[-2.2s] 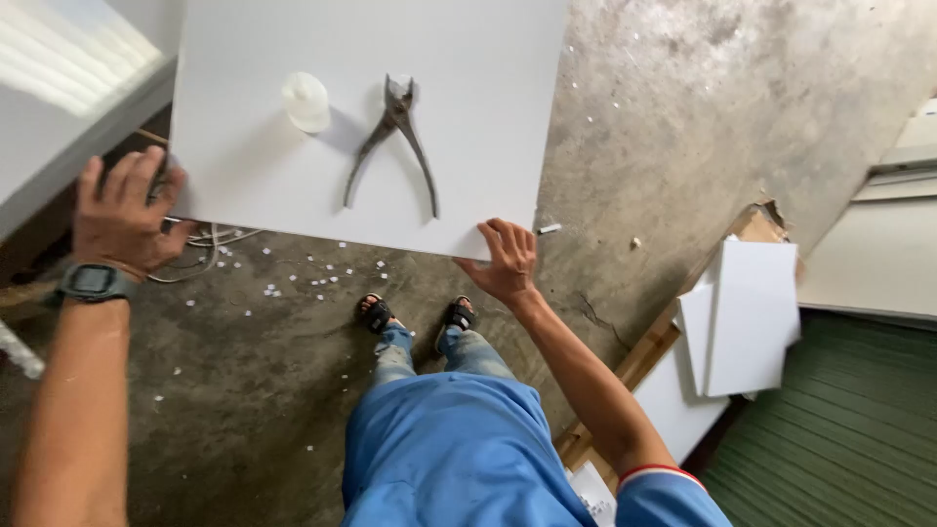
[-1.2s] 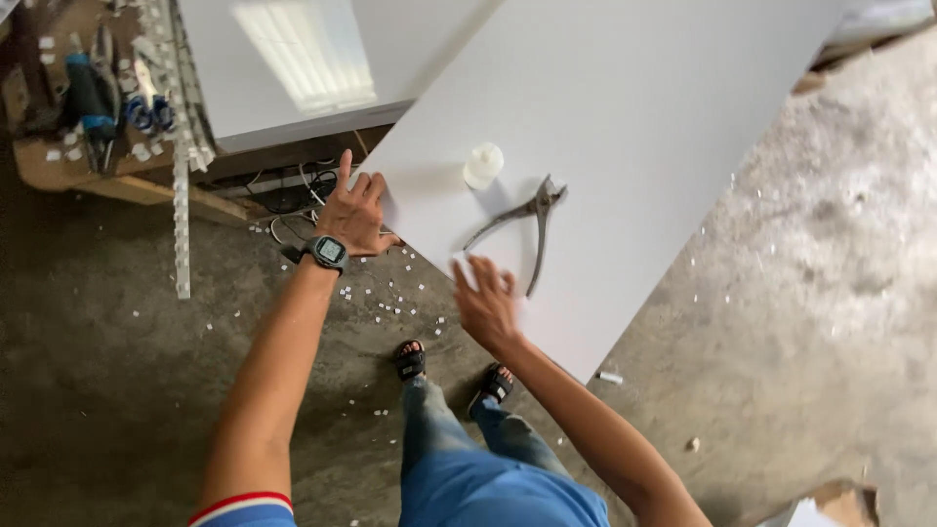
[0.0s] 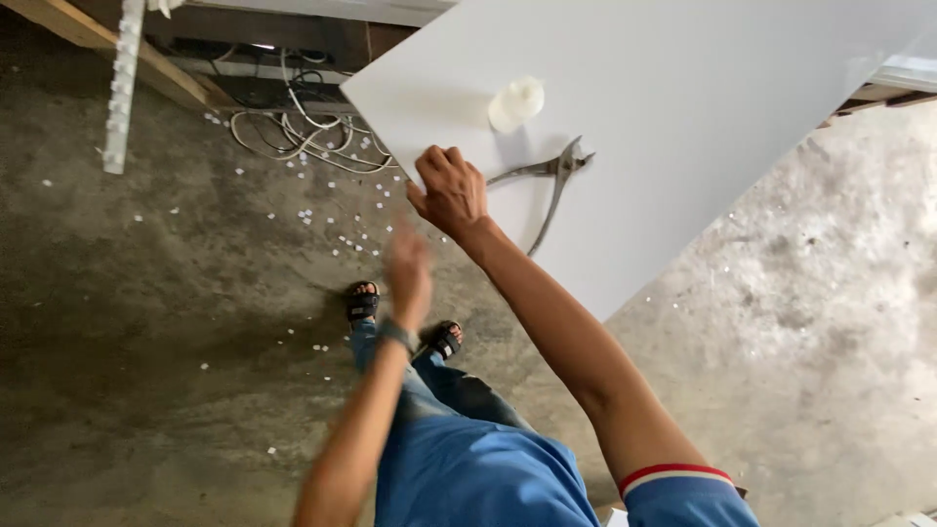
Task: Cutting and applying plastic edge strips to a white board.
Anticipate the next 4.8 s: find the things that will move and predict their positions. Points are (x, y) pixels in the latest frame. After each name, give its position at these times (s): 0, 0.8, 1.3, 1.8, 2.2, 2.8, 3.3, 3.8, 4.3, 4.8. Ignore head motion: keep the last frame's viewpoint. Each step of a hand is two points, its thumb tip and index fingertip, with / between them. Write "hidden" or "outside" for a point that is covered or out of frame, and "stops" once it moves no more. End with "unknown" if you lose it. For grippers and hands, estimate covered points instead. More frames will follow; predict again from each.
left hand: (422, 239)/(400, 214) (482, 284)/(438, 253) (490, 303)/(436, 262) (498, 315)/(453, 275) (505, 313)/(455, 275) (488, 317)/(477, 293) (493, 284)/(444, 261) (486, 280)/(450, 248) (489, 295)/(455, 263) (491, 303)/(456, 269)
right hand: (410, 182)/(423, 168) (502, 276)/(501, 245) (501, 338)/(537, 296) (501, 338)/(528, 297) (542, 339)/(578, 299) (583, 305)/(588, 290) (582, 302)/(580, 289) (536, 306)/(530, 274) (507, 282)/(475, 264) (508, 291)/(474, 272)

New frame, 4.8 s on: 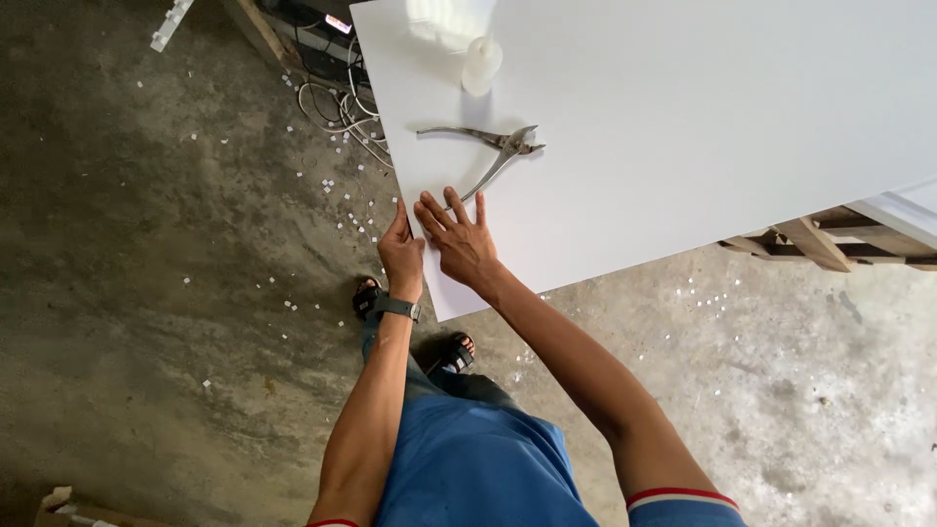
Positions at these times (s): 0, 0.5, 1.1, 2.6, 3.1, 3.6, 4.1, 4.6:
left hand: (422, 244)/(403, 200) (406, 224)/(404, 206) (395, 175)/(420, 168) (385, 158)/(407, 151) (412, 242)/(424, 230) (420, 284)/(437, 269) (411, 280)/(434, 271) (418, 292)/(427, 266)
right hand: (443, 241)/(417, 206) (458, 241)/(415, 207) (452, 239)/(417, 207) (430, 212)/(408, 171) (425, 227)/(412, 186) (420, 248)/(415, 198) (422, 278)/(418, 211) (426, 279)/(416, 208)

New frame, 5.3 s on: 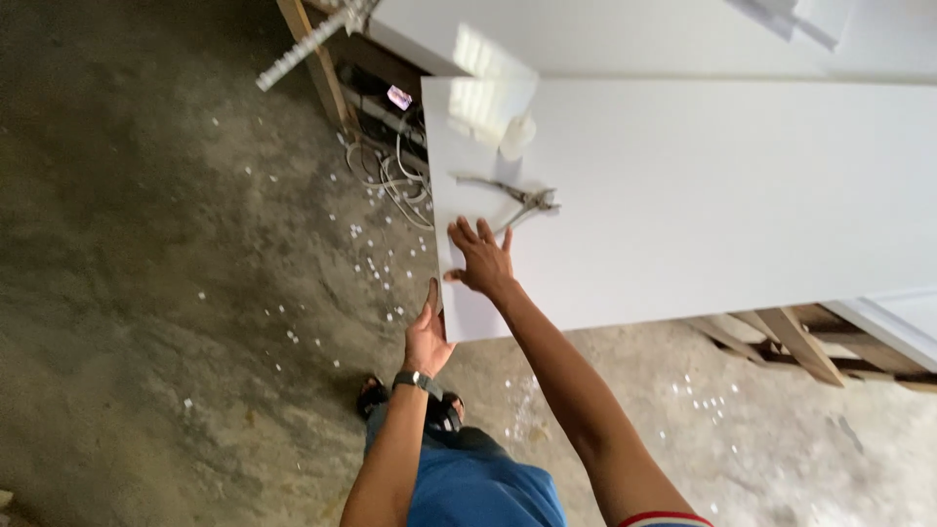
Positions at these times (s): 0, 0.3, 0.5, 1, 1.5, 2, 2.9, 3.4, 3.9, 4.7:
left hand: (424, 300)/(434, 279) (433, 304)/(434, 286) (415, 328)/(429, 314) (244, 250)/(260, 260) (259, 145)/(277, 152) (282, 139)/(279, 156) (399, 53)/(389, 54) (364, 18)/(370, 30) (398, 37)/(399, 23) (416, 28)/(408, 34)
right hand: (446, 282)/(449, 225) (445, 288)/(446, 231) (446, 291)/(449, 232) (472, 225)/(489, 212) (537, 359)/(532, 363) (561, 369)/(551, 380) (384, 103)/(399, 120) (393, 52)/(386, 58) outside (384, 27)/(381, 32)

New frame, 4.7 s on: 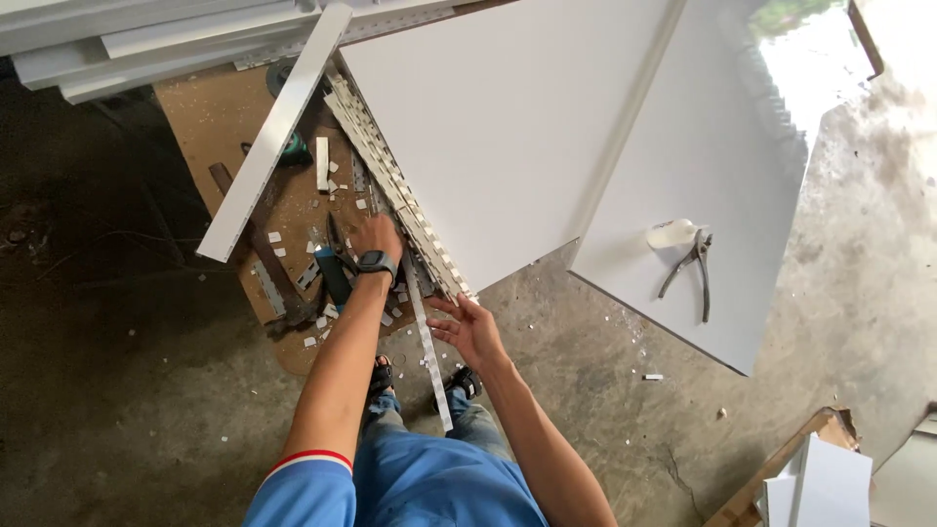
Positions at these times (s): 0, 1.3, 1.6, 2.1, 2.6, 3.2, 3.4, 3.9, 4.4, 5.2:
short notched white edge strip: hidden (376, 198) (367, 183) (282, 196) (104, 518) (126, 415) (164, 368) (212, 329) (192, 334) (168, 329)
dark long-handled snips: (338, 255) (338, 255) (338, 255) (338, 255) (338, 255) (390, 250) (410, 286) (403, 318) (391, 331) (371, 316)
bundle of notched white strips: (398, 190) (378, 182) stops
blue and black utility knife: (332, 272) (332, 272) (332, 272) (332, 272) (334, 256) (358, 226) stops
left hand: (384, 224)/(386, 237) (402, 228)/(377, 211) (372, 221)/(364, 225) (286, 248)/(290, 227) (242, 443)/(224, 446) (236, 335)/(239, 315) (265, 284)/(266, 258) (314, 250)/(307, 240) (306, 260)/(302, 253) (283, 251)/(278, 243)
right hand: (467, 297)/(449, 296) (368, 376)/(356, 350) (354, 362)/(360, 319) (339, 332)/(364, 291) (359, 312)/(366, 285) (392, 299)/(388, 313) (397, 334)/(379, 308) (405, 369)/(371, 326) (413, 381)/(378, 286) (384, 361)/(348, 283)

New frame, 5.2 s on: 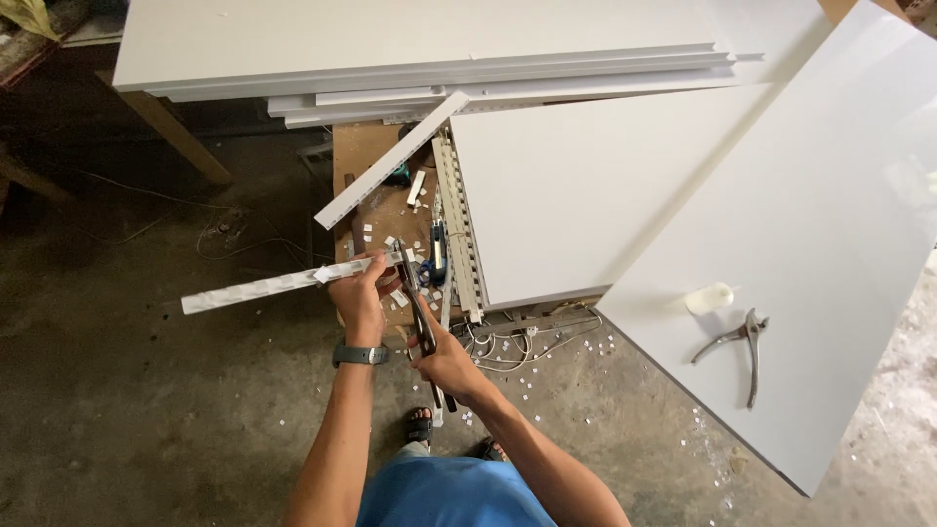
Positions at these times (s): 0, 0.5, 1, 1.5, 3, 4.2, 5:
short notched white edge strip: (291, 283) (279, 271) (284, 270) (284, 274) (290, 277) (522, 333) outside
dark long-handled snips: (423, 322) (403, 310) (402, 309) (402, 309) (418, 305) hidden hidden
left hand: (380, 255)/(379, 251) (361, 244)/(361, 242) (362, 247)/(361, 244) (361, 249)/(361, 244) (362, 260)/(369, 259) (553, 347)/(555, 359) (705, 459)/(707, 452)
right hand: (421, 365)/(416, 295) (403, 349)/(395, 303) (399, 353)/(393, 310) (405, 353)/(401, 292) (422, 342)/(429, 304) (590, 390)/(592, 346) outside

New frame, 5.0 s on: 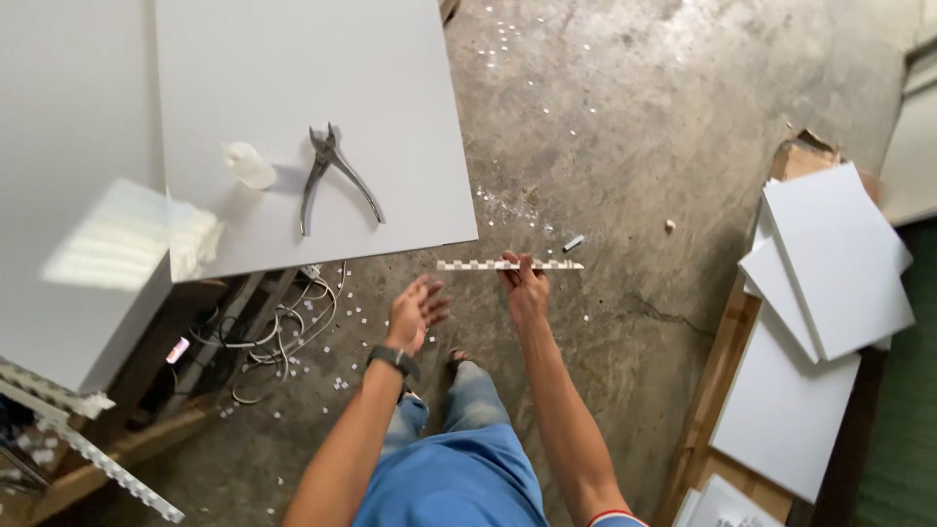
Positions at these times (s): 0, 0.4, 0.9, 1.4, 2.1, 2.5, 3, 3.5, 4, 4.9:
grey metal pliers: (329, 161) (329, 161) (329, 161) (329, 161) (329, 161) (329, 161) (329, 161) (329, 161) (362, 174) (371, 206)
short notched white edge strip: (509, 265) (503, 253) (506, 254) (507, 255) (507, 256) (504, 259) (504, 263) (381, 298) (196, 377) (90, 334)
left hand: (423, 289)/(430, 278) (436, 265)/(440, 261) (436, 267)/(439, 263) (435, 265)/(439, 264) (435, 266)/(440, 265) (433, 266)/(438, 266) (426, 280)/(431, 267) (361, 393)/(372, 378) (249, 466)/(268, 438) (203, 432)/(177, 412)
right hand: (531, 259)/(519, 260) (520, 240)/(512, 246) (520, 243)/(516, 249) (519, 247)/(519, 253) (518, 247)/(517, 253) (516, 251)/(510, 256) (515, 260)/(509, 253) (380, 296)/(376, 286) (360, 231)/(367, 217) (411, 210)/(384, 206)

